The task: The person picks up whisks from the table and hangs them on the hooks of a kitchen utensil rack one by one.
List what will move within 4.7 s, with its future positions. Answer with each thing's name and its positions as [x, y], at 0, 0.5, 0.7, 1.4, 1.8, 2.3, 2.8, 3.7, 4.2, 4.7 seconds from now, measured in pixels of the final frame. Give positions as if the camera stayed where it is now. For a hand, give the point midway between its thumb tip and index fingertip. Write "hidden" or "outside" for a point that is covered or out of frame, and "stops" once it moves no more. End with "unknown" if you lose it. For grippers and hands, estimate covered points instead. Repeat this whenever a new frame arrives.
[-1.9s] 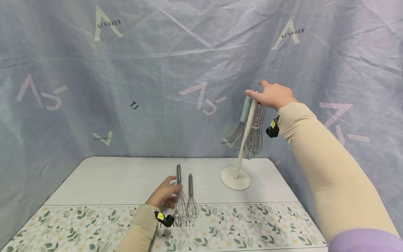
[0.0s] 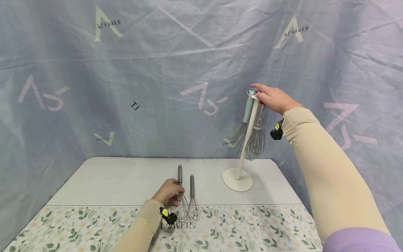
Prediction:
large steel whisk: [181, 193] [180, 192] [179, 189] [182, 181] [181, 173] [186, 162] [191, 156] [203, 134] [205, 119] [210, 112]
left hand: [182, 186] [182, 184] [181, 181] [183, 170] [183, 161] [188, 149] [194, 143] [209, 124] [212, 111] [218, 105]

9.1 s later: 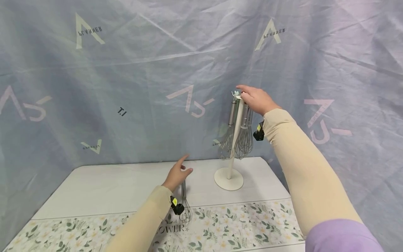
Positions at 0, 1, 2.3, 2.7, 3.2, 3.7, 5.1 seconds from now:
small steel whisk: [184, 200] [184, 200] [186, 194] [186, 185] [186, 171] [188, 155] [209, 124]
left hand: [190, 162] [182, 180] [187, 185] [186, 177] [187, 161] [189, 144] [213, 112]

